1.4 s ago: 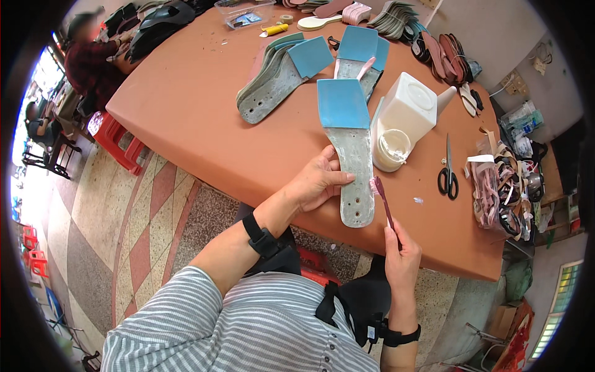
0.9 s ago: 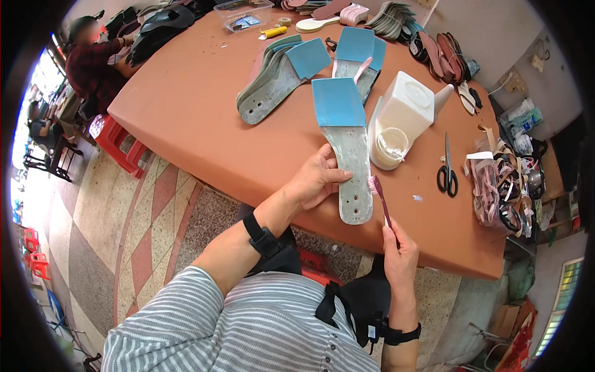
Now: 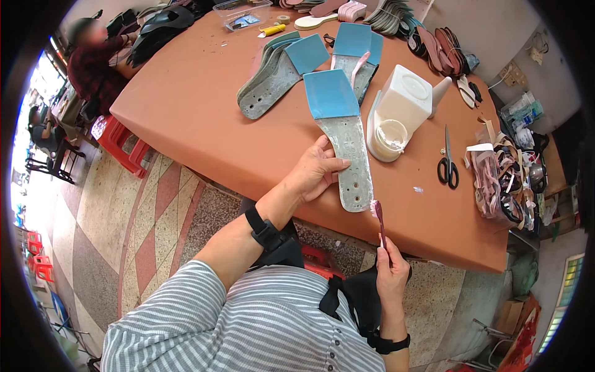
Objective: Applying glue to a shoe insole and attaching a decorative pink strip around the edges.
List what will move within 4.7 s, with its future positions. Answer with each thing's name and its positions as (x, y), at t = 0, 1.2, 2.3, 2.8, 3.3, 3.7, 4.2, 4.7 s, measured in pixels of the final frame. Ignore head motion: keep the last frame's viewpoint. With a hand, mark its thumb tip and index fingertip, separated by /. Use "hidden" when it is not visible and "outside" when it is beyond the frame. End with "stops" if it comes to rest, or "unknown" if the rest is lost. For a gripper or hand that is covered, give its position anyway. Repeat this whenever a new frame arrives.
grey insole with blue toe pad: (345, 138) (346, 138) (357, 186) (365, 218) (378, 214) (369, 215) (367, 219) (367, 222)
maroon and white toothbrush: (382, 232) (388, 216) (438, 246) (452, 254) (435, 241) (394, 236) (409, 225) (437, 217)
left hand: (348, 162)/(345, 133) (348, 165)/(345, 133) (330, 173)/(294, 104) (314, 184)/(320, 180) (346, 221)/(333, 206) (336, 220)/(340, 202) (332, 226)/(336, 207) (338, 230)/(339, 210)
right hand: (380, 249)/(381, 238) (366, 229)/(368, 218) (418, 260)/(406, 247) (436, 265)/(420, 255) (431, 258)/(437, 237) (396, 253)/(402, 231) (411, 241)/(417, 219) (435, 231)/(443, 211)

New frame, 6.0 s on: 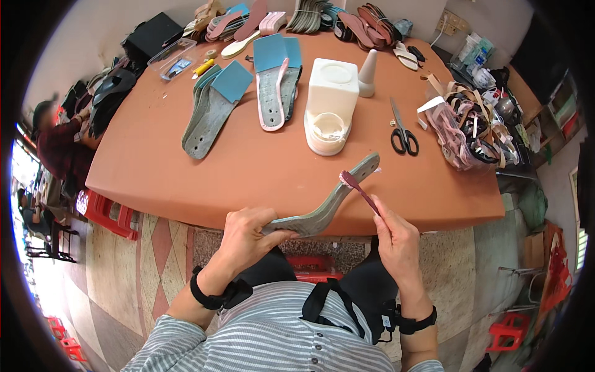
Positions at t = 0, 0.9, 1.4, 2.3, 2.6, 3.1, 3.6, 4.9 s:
grey insole with blue toe pad: (322, 216) (316, 205) (313, 202) (311, 193) (312, 192) (310, 189) (315, 191) (325, 210)
maroon and white toothbrush: (371, 203) (409, 187) (399, 177) (369, 202) (363, 211) (345, 231) (348, 233) (407, 199)
left hand: (288, 234)/(286, 219) (284, 231)/(285, 212) (274, 229)/(281, 215) (278, 213)/(288, 206) (284, 212)/(294, 206) (285, 206)/(294, 201) (289, 211)/(296, 206) (289, 229)/(298, 220)
right hand: (379, 217)/(376, 198) (413, 201)/(407, 186) (405, 192)/(398, 177) (370, 218)/(369, 200) (364, 228)/(363, 210) (349, 249)/(346, 227) (353, 248)/(350, 227) (407, 211)/(407, 196)

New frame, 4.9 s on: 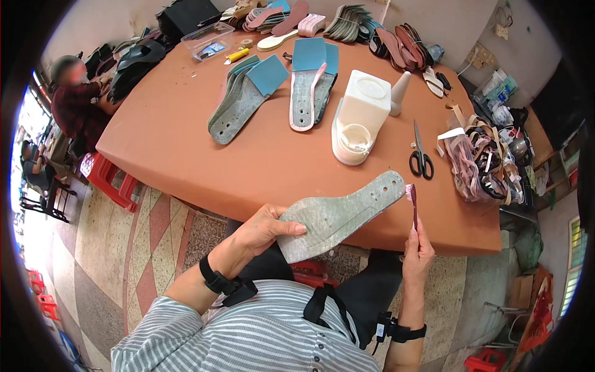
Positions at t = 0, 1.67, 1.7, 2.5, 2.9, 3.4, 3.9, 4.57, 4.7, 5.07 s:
grey insole with blue toe pad: (340, 217) (337, 229) (338, 227) (266, 159) (287, 172) (322, 164) (328, 164) stops
maroon and white toothbrush: (415, 219) (366, 240) (365, 239) (384, 172) (374, 167) stops
left hand: (303, 229)/(311, 222) (308, 238)/(307, 219) (308, 237)/(307, 219) (235, 194)/(225, 191) (243, 207)/(233, 199) (284, 181)/(282, 169) (287, 182)/(286, 170) stops
right hand: (414, 230)/(415, 217) (376, 252)/(373, 234) (374, 252)/(371, 234) (390, 188)/(391, 181) (377, 185)/(384, 171) (412, 223)/(428, 206) (414, 226)/(421, 208) (427, 213)/(433, 201) (448, 191)/(451, 181) (482, 157)/(482, 152)

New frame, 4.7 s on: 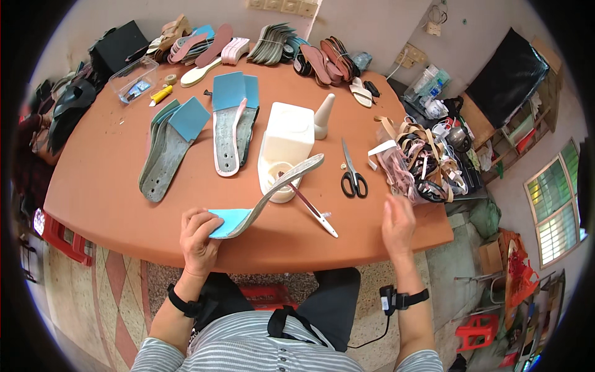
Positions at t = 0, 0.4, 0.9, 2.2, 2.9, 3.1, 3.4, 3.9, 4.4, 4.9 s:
grey insole with blue toe pad: (259, 206) (262, 204) (260, 205) (261, 210) (267, 214) (279, 218) (277, 225) stops
pink edging strip: hidden hidden hidden (349, 236) (393, 279) (342, 287) (297, 271) (289, 256) (286, 250) (285, 250)
left hand: (223, 233)/(220, 222) (223, 234)/(219, 222) (223, 234)/(219, 222) (225, 231)/(225, 221) (228, 234)/(229, 223) (233, 237)/(237, 227) (237, 239)/(239, 230) (237, 239)/(239, 232) unknown
right hand: (386, 206)/(388, 196) (418, 166)/(417, 162) (436, 157)/(437, 157) (319, 264)/(319, 260) (417, 217)/(412, 212) (341, 248)/(337, 247) (286, 257)/(285, 253) (274, 250)/(276, 246) (273, 244)/(274, 237) (279, 243)/(274, 238)

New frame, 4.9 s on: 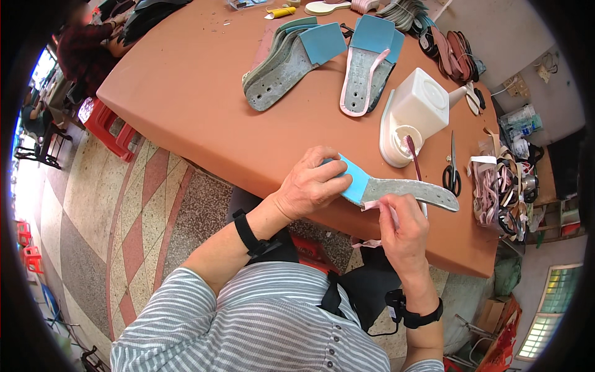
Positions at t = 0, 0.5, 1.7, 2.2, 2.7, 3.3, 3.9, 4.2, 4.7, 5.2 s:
grey insole with blue toe pad: (383, 188) hidden (383, 188) (383, 197) (368, 226) (360, 237) (354, 239) (352, 242) (354, 239) (362, 232)
pink edging strip: (390, 216) (385, 217) (378, 229) (369, 244) (369, 259) (390, 236) (372, 235) (371, 240) (367, 239) (376, 232)
right hand: (385, 206)/(386, 199) (387, 207)/(384, 201) (374, 207)/(377, 196) (375, 221)/(375, 215) (372, 231)/(380, 228) (390, 234)/(389, 227) (380, 240)/(379, 228) (377, 242)/(378, 234) (372, 240)/(379, 237) (381, 238)/(384, 230)

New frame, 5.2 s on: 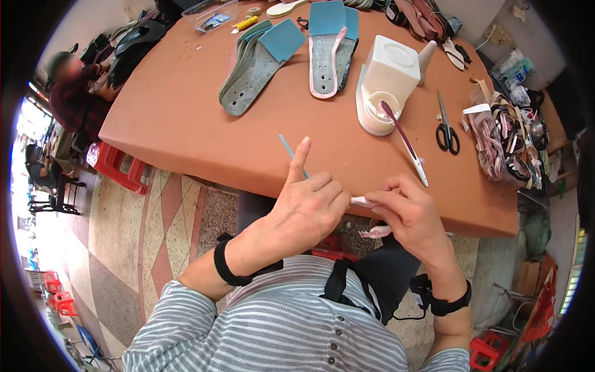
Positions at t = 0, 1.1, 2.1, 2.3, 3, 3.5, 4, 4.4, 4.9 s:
grey insole with blue toe pad: (351, 205) (343, 201) (347, 194) (346, 195) (346, 191) (338, 189) (341, 188) (346, 185) (347, 180)
pink edging strip: (366, 202) (365, 199) (375, 193) (378, 193) (383, 191) (391, 192) (403, 194) (402, 191) (400, 187)
left hand: (337, 201)/(337, 199) (329, 203)/(330, 201) (332, 204)/(346, 185) (330, 204)/(346, 185) (327, 199)/(340, 186) (370, 197)/(380, 183) (369, 196)/(378, 183) (365, 190)/(373, 180) (363, 186)/(370, 176)
right hand: (373, 207)/(373, 198) (380, 204)/(381, 200) (393, 202)/(390, 191) (396, 202)/(395, 192) (403, 199)/(407, 195) (401, 199)/(405, 192) (425, 198)/(423, 190) (422, 196)/(419, 192) (419, 195)/(415, 188)

